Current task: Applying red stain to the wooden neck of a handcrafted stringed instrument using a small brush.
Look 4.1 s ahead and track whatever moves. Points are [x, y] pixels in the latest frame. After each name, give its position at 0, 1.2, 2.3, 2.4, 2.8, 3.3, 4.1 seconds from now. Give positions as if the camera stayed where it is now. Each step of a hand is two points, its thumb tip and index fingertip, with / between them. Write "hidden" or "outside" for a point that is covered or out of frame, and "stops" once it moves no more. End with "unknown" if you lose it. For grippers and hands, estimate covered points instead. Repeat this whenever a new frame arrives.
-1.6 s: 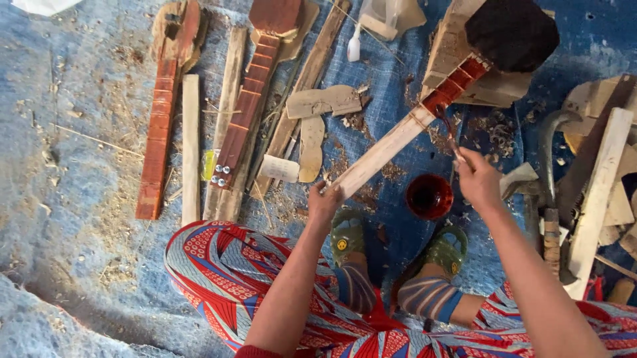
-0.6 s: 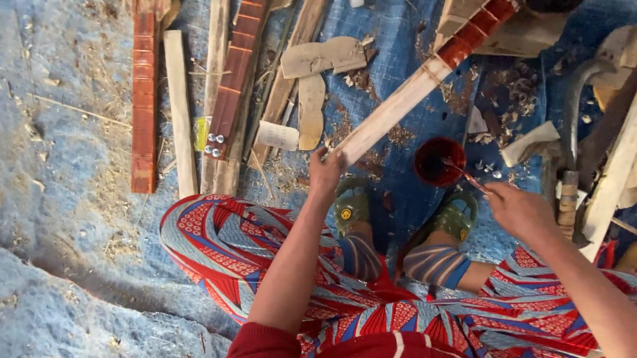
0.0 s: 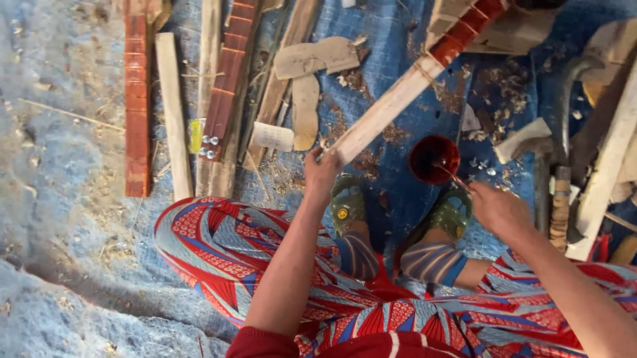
small stain brush: [456, 178] [474, 94] [471, 87] [466, 94] [464, 93] stops
right hand: [474, 196]/[473, 189] [484, 122]/[485, 106] [480, 118]/[480, 100] [477, 118]/[479, 102] [472, 115]/[471, 103] [467, 113]/[464, 99] [466, 117]/[468, 103]

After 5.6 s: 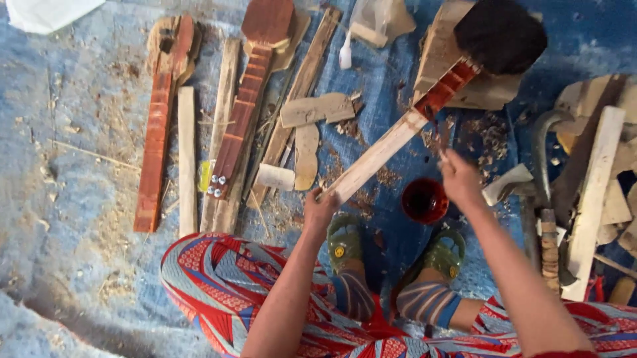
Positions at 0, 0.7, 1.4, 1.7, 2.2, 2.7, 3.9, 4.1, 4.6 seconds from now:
small stain brush: [441, 139] [452, 135] [457, 131] [482, 108] [465, 200] [444, 212] [443, 141] [437, 139] [445, 147]
left hand: [335, 189]/[320, 188] [336, 188]/[321, 188] [335, 189]/[320, 188] [334, 191]/[319, 190] [330, 188]/[320, 186] [331, 183]/[322, 183] [320, 182]/[323, 187] stops
right hand: [444, 161]/[445, 152] [454, 154]/[451, 153] [458, 149]/[454, 150] [478, 128]/[474, 128] [477, 213]/[475, 205] [463, 230]/[459, 226] [460, 161]/[458, 152] [453, 155]/[450, 144] [466, 173]/[462, 159]

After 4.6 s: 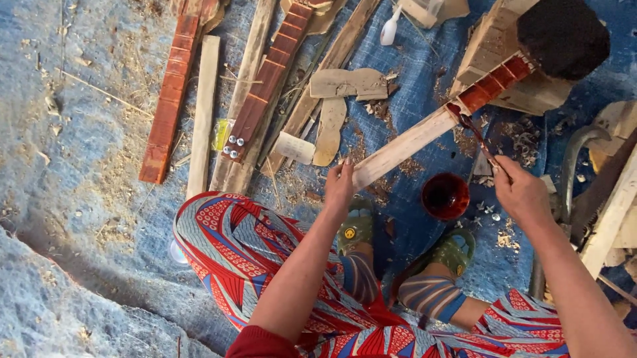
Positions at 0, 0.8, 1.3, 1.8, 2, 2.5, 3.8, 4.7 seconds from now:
small stain brush: [482, 142] [476, 134] [474, 123] [470, 117] [475, 121] [472, 131] [482, 146] [473, 145]
right hand: [500, 172]/[497, 157] [491, 161]/[489, 145] [488, 148]/[489, 141] [483, 141]/[486, 138] [489, 140]/[484, 137] [487, 153]/[485, 140] [493, 177]/[492, 161] [488, 173]/[486, 155]

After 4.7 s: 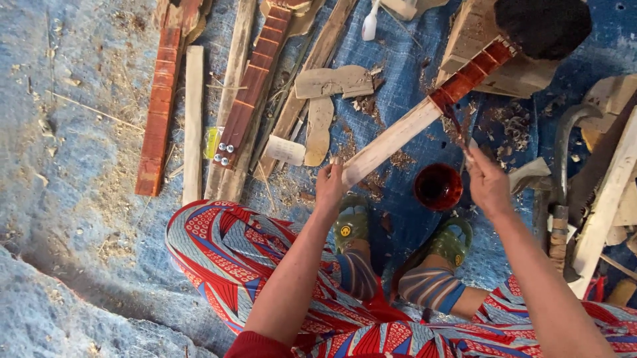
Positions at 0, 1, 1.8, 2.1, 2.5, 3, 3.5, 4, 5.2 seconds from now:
small stain brush: [461, 136] [466, 139] [473, 201] [459, 202] [463, 202] [442, 135] [424, 136] [445, 131] [402, 158]
left hand: [338, 159]/[333, 166] [338, 159]/[334, 165] [339, 159]/[336, 161] [337, 158]/[338, 162] [328, 160]/[332, 162] [320, 160]/[330, 166] [317, 152]/[323, 166] stops
right hand: [477, 163]/[474, 145] [480, 166]/[480, 150] [482, 215]/[483, 203] [474, 223]/[474, 213] [480, 221]/[473, 209] [454, 162]/[450, 152] [440, 155]/[436, 146] [454, 158]/[449, 146] [414, 179]/[410, 168]

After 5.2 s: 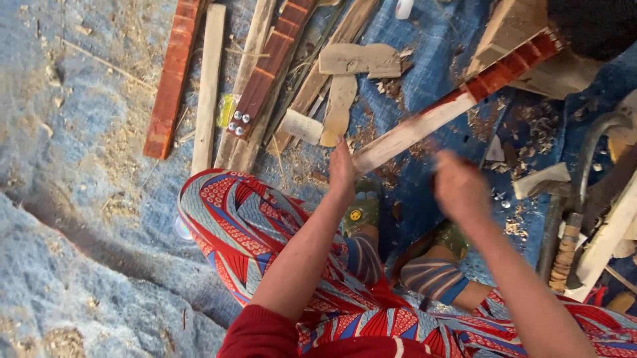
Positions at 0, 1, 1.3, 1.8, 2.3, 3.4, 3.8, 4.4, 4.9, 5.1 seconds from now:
small stain brush: [428, 144] [458, 146] [430, 181] [469, 200] [474, 211] [477, 111] [489, 128] [489, 140] [483, 131] [459, 136]
right hand: [438, 167]/[435, 155] [459, 172]/[460, 155] [451, 204]/[448, 184] [486, 220]/[483, 212] [498, 224]/[489, 218] [486, 139]/[487, 122] [503, 166]/[508, 148] [501, 175]/[504, 158] [494, 167]/[494, 150] [470, 165]/[470, 151]

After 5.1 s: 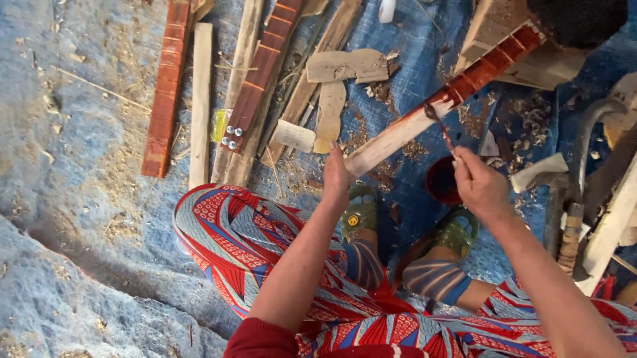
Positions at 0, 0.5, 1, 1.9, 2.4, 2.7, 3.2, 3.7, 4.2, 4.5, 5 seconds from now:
small stain brush: [445, 134] [444, 132] [441, 131] [445, 134] [461, 134] [454, 140] [442, 159] [466, 197] [473, 198] [431, 159] [431, 142]
left hand: [332, 139]/[340, 151] [332, 140]/[341, 150] [331, 139]/[340, 150] [328, 138]/[338, 149] [328, 139]/[337, 150] [327, 139]/[336, 150] [324, 139]/[330, 149] [318, 148]/[329, 148] [313, 146]/[324, 148] [309, 150]/[321, 150] [314, 139]/[319, 149]
right hand: [458, 162]/[457, 148] [458, 156]/[455, 145] [458, 159]/[455, 145] [456, 160]/[455, 146] [471, 162]/[468, 148] [466, 170]/[466, 153] [465, 186]/[460, 168] [483, 217]/[481, 206] [497, 211]/[485, 204] [455, 189]/[445, 175] [442, 173]/[438, 159]

